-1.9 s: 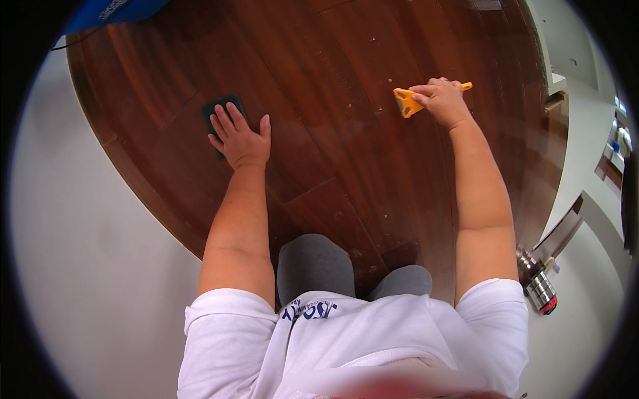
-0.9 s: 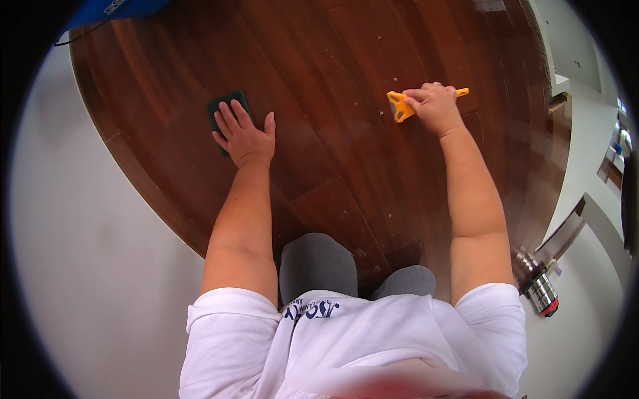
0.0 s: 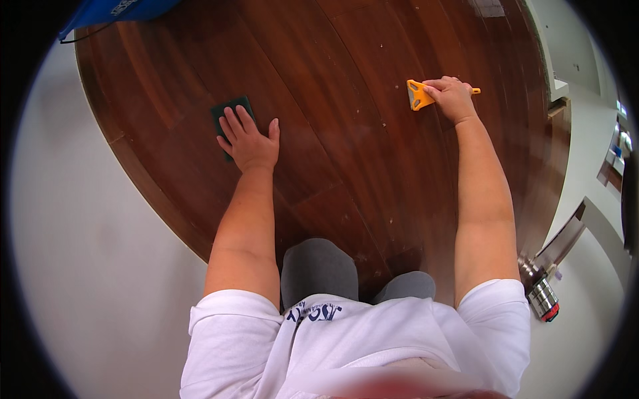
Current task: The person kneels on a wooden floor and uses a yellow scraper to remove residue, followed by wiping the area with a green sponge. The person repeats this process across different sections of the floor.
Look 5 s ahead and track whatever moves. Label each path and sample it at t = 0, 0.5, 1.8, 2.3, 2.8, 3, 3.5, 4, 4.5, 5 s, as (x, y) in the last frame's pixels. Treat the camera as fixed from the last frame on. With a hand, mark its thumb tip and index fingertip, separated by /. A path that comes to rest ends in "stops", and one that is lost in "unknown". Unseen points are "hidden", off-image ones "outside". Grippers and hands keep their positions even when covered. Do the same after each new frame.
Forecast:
yellow scraper: (433, 94) (402, 98) (403, 39) (393, 57) (412, 164) (415, 170) stops
right hand: (419, 94)/(419, 91) (399, 93)/(397, 90) (390, 44)/(391, 44) (384, 54)/(383, 54) (402, 165)/(414, 145) (405, 174)/(418, 150) (411, 181)/(426, 159) (410, 200)/(438, 169) unknown

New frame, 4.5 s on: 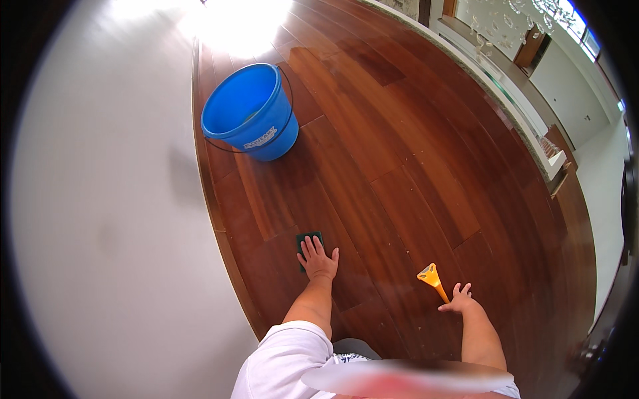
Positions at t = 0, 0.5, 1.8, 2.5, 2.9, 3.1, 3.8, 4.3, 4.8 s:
yellow scraper: (436, 283) (436, 283) (437, 256) (411, 181) (409, 180) (409, 181) (417, 193) (429, 180) (430, 180)

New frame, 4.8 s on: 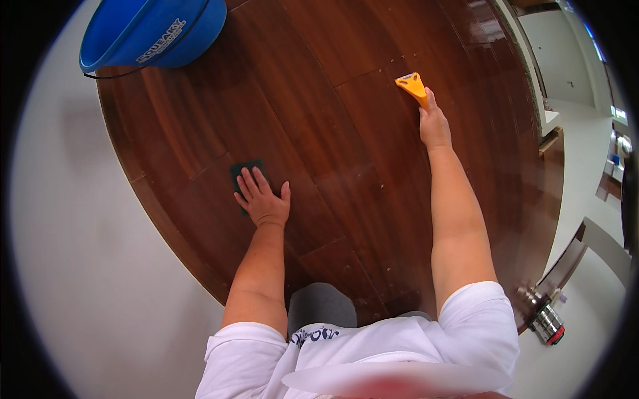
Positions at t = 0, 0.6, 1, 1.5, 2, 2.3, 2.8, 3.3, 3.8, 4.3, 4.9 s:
yellow scraper: (419, 95) (424, 96) (382, 115) (368, 107) (425, 285) (415, 240) (423, 279) (421, 275) (420, 270) (444, 258) (435, 257)
right hand: (423, 110)/(430, 90) (428, 112)/(434, 92) (386, 129)/(392, 104) (373, 126)/(379, 103) (421, 291)/(431, 278) (414, 256)/(423, 242) (420, 289)/(430, 277) (416, 281)/(427, 269) (416, 279)/(426, 266) (438, 258)/(443, 255) (426, 259)/(432, 254)

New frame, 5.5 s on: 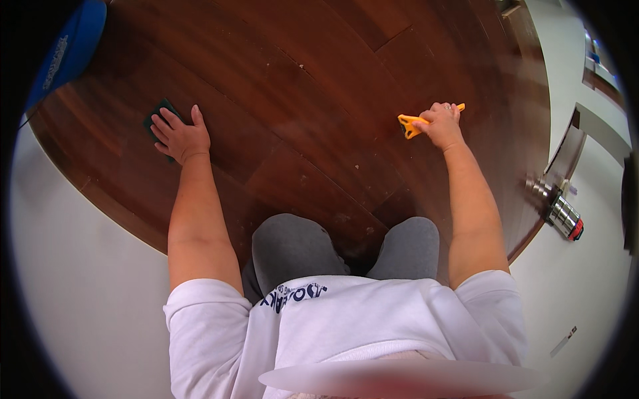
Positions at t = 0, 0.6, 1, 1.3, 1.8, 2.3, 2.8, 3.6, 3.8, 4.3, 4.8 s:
yellow scraper: (425, 120) (398, 89) (429, 105) (431, 143) (437, 108) (405, 59) (408, 63) (378, 89) (379, 101) stops
right hand: (412, 125)/(419, 122) (393, 90)/(401, 85) (415, 113)/(422, 109) (426, 149)/(431, 143) (421, 113)/(428, 110) (393, 63)/(401, 60) (399, 63)/(405, 61) (369, 100)/(381, 77) (368, 104)/(381, 81) (365, 100)/(378, 80) (364, 97)/(379, 77)

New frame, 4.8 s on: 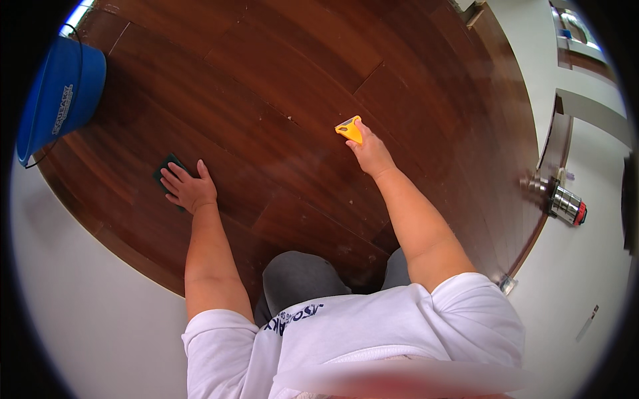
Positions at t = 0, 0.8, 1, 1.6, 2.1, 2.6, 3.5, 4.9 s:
yellow scraper: (357, 138) (350, 138) (386, 163) (401, 178) (381, 138) (328, 178) (313, 146) (313, 146)
green sponge: hidden hidden hidden (172, 179) (175, 184) (179, 180) (110, 118) outside
right hand: (348, 137)/(359, 116) (349, 129)/(373, 123) (384, 150)/(399, 146) (402, 161)/(412, 155) (378, 121)/(389, 114) (330, 180)/(328, 145) unknown

